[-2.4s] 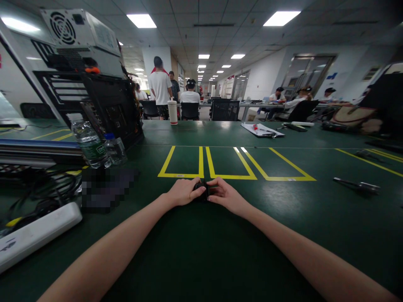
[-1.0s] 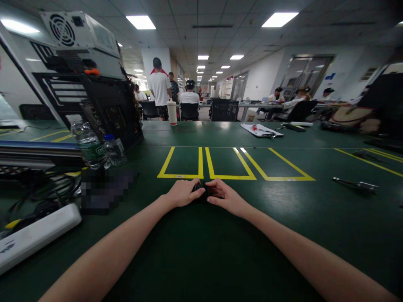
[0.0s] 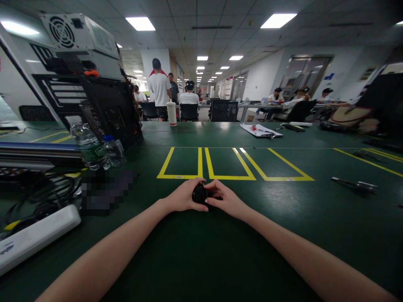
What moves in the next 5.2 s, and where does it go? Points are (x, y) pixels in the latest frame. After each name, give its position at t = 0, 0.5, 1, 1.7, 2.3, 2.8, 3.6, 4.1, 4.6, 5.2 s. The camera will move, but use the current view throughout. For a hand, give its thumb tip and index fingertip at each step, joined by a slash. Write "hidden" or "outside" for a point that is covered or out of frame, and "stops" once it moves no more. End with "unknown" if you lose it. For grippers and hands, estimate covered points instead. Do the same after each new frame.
black plastic mount with flat base: (200, 194) (200, 194) (200, 194) (200, 194) (199, 194) (200, 194) (199, 194) (200, 194) (200, 194) (128, 259)
left hand: (207, 211)/(208, 181) (207, 208)/(210, 184) (207, 208)/(209, 184) (207, 208)/(209, 185) (206, 208)/(209, 185) (207, 208)/(208, 186) (207, 208)/(209, 186) (207, 208)/(208, 185) (207, 208)/(207, 184) (128, 278)/(143, 242)
right hand: (207, 201)/(205, 189) (208, 200)/(205, 189) (207, 199)/(206, 188) (208, 201)/(206, 189) (208, 201)/(206, 189) (208, 202)/(206, 188) (208, 198)/(206, 189) (213, 189)/(211, 181) (220, 215)/(213, 196) (132, 260)/(129, 237)

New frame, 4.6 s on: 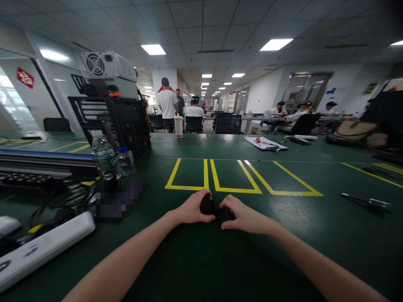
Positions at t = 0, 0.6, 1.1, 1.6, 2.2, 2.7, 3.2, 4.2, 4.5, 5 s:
black plastic mount with flat base: (207, 206) (143, 265) (59, 291) (84, 272) (83, 264) stops
black plastic mount with flat base: (225, 216) hidden hidden hidden hidden hidden (222, 208) (211, 209) (211, 209) (216, 209)
left hand: (214, 220)/(214, 196) (143, 284)/(156, 250) (62, 293)/(74, 265) (81, 277)/(98, 250) (95, 198)/(98, 180) (134, 169)/(132, 167) (231, 225)/(228, 196) unknown
right hand: (227, 228)/(221, 208) (146, 267)/(143, 245) (94, 231)/(101, 215) (97, 187)/(102, 181) (133, 189)/(130, 190) (242, 290)/(235, 298) (223, 205)/(220, 199) (219, 211)/(218, 201) (221, 208)/(218, 200) (223, 211)/(219, 206)

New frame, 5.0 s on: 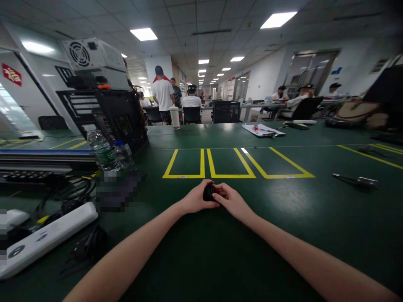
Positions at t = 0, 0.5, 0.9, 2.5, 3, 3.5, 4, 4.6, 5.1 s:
left hand: (218, 205)/(216, 182) (216, 206)/(213, 181) (213, 205)/(213, 180) (211, 197)/(210, 175) (215, 201)/(216, 179) (216, 202)/(217, 181) (215, 201)/(214, 180) stops

